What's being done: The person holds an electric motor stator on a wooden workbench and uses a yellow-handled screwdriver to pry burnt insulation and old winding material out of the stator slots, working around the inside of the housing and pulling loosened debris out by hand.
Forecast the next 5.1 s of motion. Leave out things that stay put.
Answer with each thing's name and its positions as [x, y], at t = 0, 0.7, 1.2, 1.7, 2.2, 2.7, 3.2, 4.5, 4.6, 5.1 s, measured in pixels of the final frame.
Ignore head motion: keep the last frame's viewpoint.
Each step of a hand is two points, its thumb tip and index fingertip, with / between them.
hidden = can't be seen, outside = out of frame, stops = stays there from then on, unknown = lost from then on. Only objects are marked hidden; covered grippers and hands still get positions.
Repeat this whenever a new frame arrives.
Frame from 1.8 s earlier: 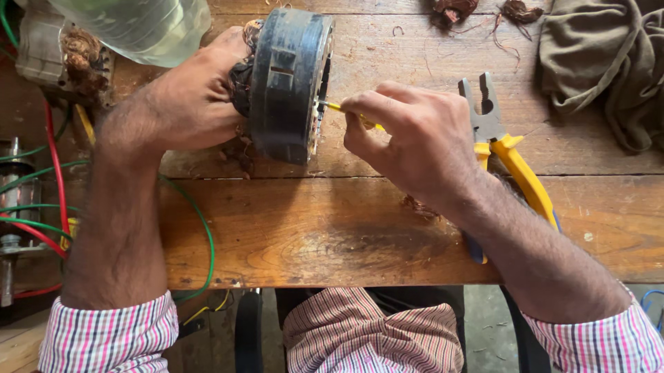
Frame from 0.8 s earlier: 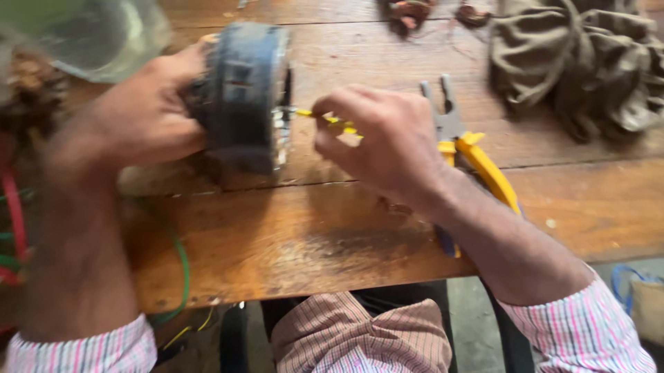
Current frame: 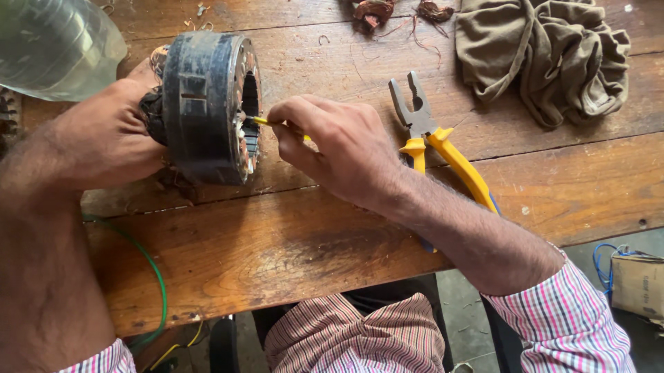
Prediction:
dark blue motor stator: [205, 109] [203, 110] [202, 108] [204, 107] [204, 108] [215, 107] [233, 99] [230, 93] [228, 97] [226, 99]
small yellow-handled screwdriver: [282, 127] [282, 134] [287, 117] [286, 117] [286, 116] [303, 110] [309, 114] [296, 115] stops
left hand: [199, 135]/[217, 127] [197, 145]/[208, 117] [207, 129]/[206, 78] [201, 129]/[207, 73] [212, 126]/[217, 70] [203, 97]/[199, 65] [210, 97]/[210, 57] [213, 115]/[208, 69] [212, 122]/[211, 78] [218, 111]/[223, 78]
right hand: [279, 133]/[278, 119] [272, 131]/[268, 122] [278, 121]/[274, 106] [281, 123]/[276, 109] [280, 121]/[277, 107] [284, 111]/[288, 95] [288, 113]/[304, 104] [283, 120]/[290, 107] [280, 117]/[287, 104] [277, 119]/[283, 106]

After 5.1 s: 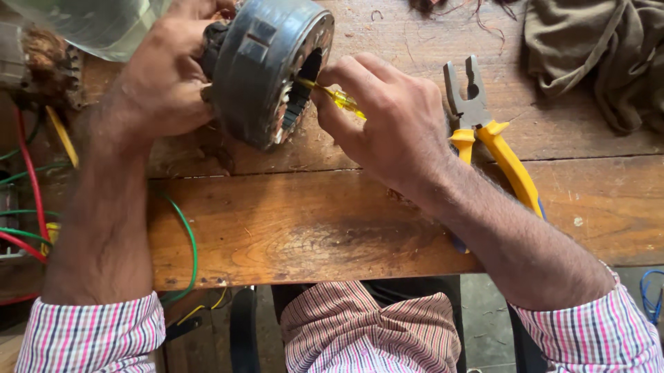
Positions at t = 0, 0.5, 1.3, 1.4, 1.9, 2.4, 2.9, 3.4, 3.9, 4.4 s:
dark blue motor stator: [270, 73] [270, 71] [280, 73] [284, 72] [282, 73] [282, 73] [276, 76] [281, 78] stops
small yellow-handled screwdriver: [334, 95] [336, 97] [348, 75] [352, 74] [349, 80] [361, 98] [362, 103] [366, 111] [359, 113] [353, 120]
left hand: [261, 84]/[268, 50] [257, 95]/[261, 60] [266, 97]/[281, 57] [251, 92]/[280, 55] [261, 94]/[276, 62] [254, 68]/[248, 32] [234, 58]/outside [288, 74]/[299, 4] [297, 67]/[301, 7] [298, 75]/[302, 7]
right hand: [318, 97]/[325, 84] [320, 99]/[327, 87] [331, 80]/[338, 68] [333, 80]/[339, 67] [331, 85]/[341, 78] [352, 99]/[370, 103] [354, 106]/[367, 101] [352, 112]/[366, 108] [352, 118]/[365, 117] [348, 129]/[355, 124]

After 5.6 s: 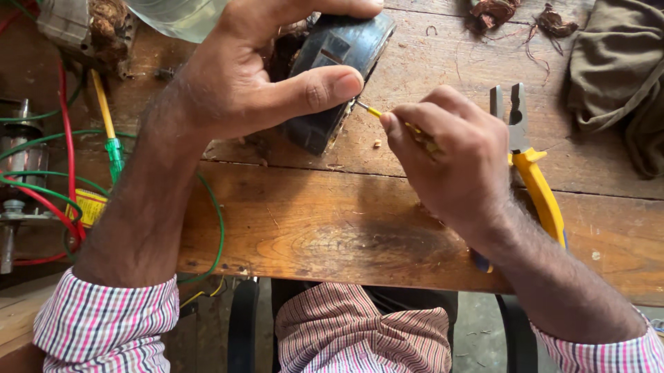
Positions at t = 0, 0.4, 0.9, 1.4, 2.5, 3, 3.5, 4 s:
small yellow-handled screwdriver: [403, 125] [397, 120] [399, 128] [398, 127] [369, 115] [383, 121] [359, 119] hidden
left hand: [342, 89]/[352, 25] [342, 89]/[356, 23] [338, 82]/[354, 19] [334, 81]/[350, 19] [332, 76]/[346, 17] [339, 78]/[348, 16] [350, 60]/[350, 23] [334, 70]/[339, 18]
right hand: [387, 119]/[394, 115] [387, 115]/[389, 111] [385, 128]/[385, 121] [385, 126]/[383, 118] [369, 117]/[364, 123] [379, 132]/[389, 121] [366, 120]/[363, 93] [346, 112]/[361, 98]

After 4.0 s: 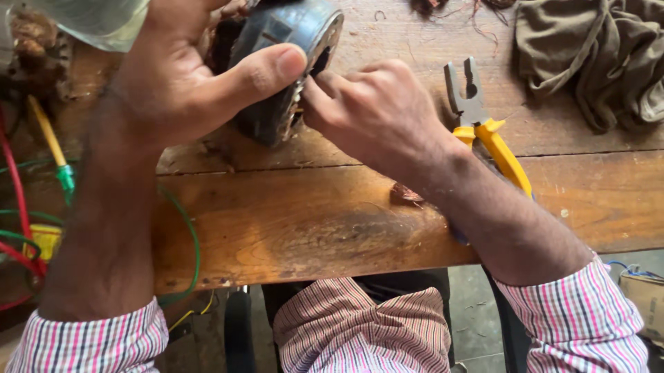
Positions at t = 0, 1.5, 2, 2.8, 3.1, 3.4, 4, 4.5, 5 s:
dark blue motor stator: [282, 70] [271, 66] [261, 71] [270, 71] [271, 71] [272, 69] [265, 70] [258, 74] [278, 72]
small yellow-handled screwdriver: hidden [312, 90] [316, 95] [330, 90] [321, 94] [310, 105] hidden hidden [310, 97]
left hand: [287, 65]/[285, 12] [241, 60]/[222, 6] [190, 57]/[231, 17] [264, 86]/[270, 55] [254, 96]/[270, 48] [261, 94]/[268, 67] [255, 90]/[269, 55] [245, 93]/[260, 56] [260, 95]/[272, 67]
right hand: [310, 108]/[323, 92] [295, 98]/[290, 66] [297, 104]/[301, 82] [317, 92]/[303, 63] [312, 101]/[305, 79] [321, 114]/[302, 85] [318, 101]/[299, 65] [289, 92]/[307, 78] [313, 108]/[315, 69]

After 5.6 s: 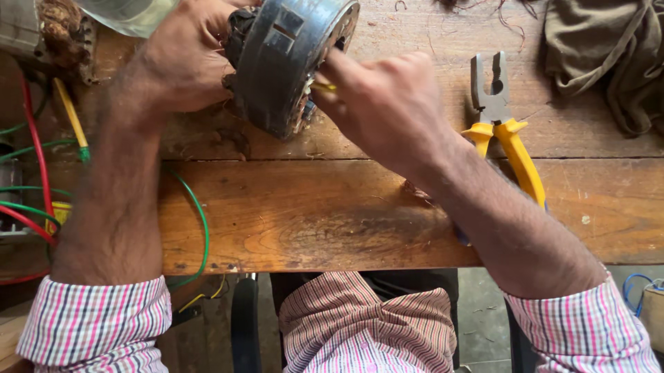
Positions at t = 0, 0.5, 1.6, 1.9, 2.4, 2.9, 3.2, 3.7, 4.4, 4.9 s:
dark blue motor stator: [290, 60] [290, 61] [284, 62] [286, 61] [296, 59] [300, 62] [299, 61] [298, 62] [284, 74] [272, 72]
small yellow-handled screwdriver: [328, 87] [347, 93] [333, 93] [332, 93] [363, 86] [366, 99] [361, 98] [359, 96] [355, 88] [353, 89]
left hand: [281, 76]/[284, 67] [281, 84]/[287, 62] [282, 76]/[278, 60] [283, 74]/[281, 57] [287, 78]/[284, 56] [274, 77]/[297, 26] [286, 74]/[299, 39] [282, 91]/[289, 68] [264, 81]/[278, 54] [262, 77]/[280, 54]
right hand: [310, 90]/[328, 67] [333, 93]/[333, 76] [318, 98]/[315, 65] [317, 96]/[314, 64] [348, 98]/[341, 70] [351, 105]/[345, 88] [347, 102]/[340, 85] [344, 99]/[334, 82] [336, 89]/[338, 81] [331, 85]/[334, 76]

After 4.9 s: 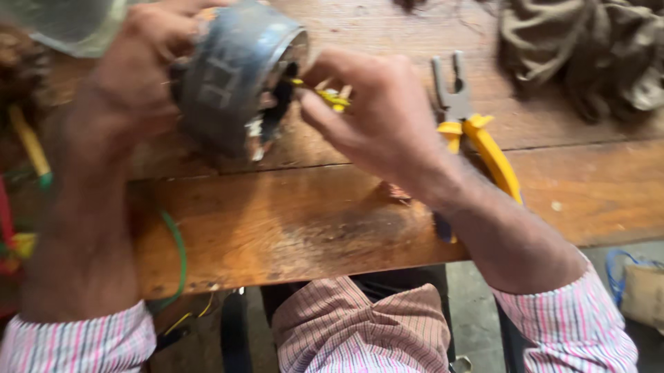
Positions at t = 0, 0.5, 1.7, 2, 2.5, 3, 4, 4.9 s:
dark blue motor stator: [241, 83] [232, 84] [245, 83] [242, 78] [239, 76] [248, 73] [259, 73] [249, 75]
small yellow-handled screwdriver: [324, 95] [315, 94] [296, 117] [293, 120] [289, 114] [298, 107] [315, 94] [314, 80]
left hand: [232, 89]/[248, 65] [231, 88]/[238, 66] [248, 87]/[251, 68] [246, 85]/[243, 69] [236, 94]/[241, 66] [244, 89]/[245, 68] [242, 74]/[242, 52] [239, 84]/[229, 75]
right hand: [301, 93]/[304, 83] [293, 93]/[303, 85] [294, 129]/[286, 96] [292, 129]/[286, 103] [296, 126]/[285, 94] [315, 103]/[277, 80] [318, 96]/[315, 67] [310, 89]/[301, 68]

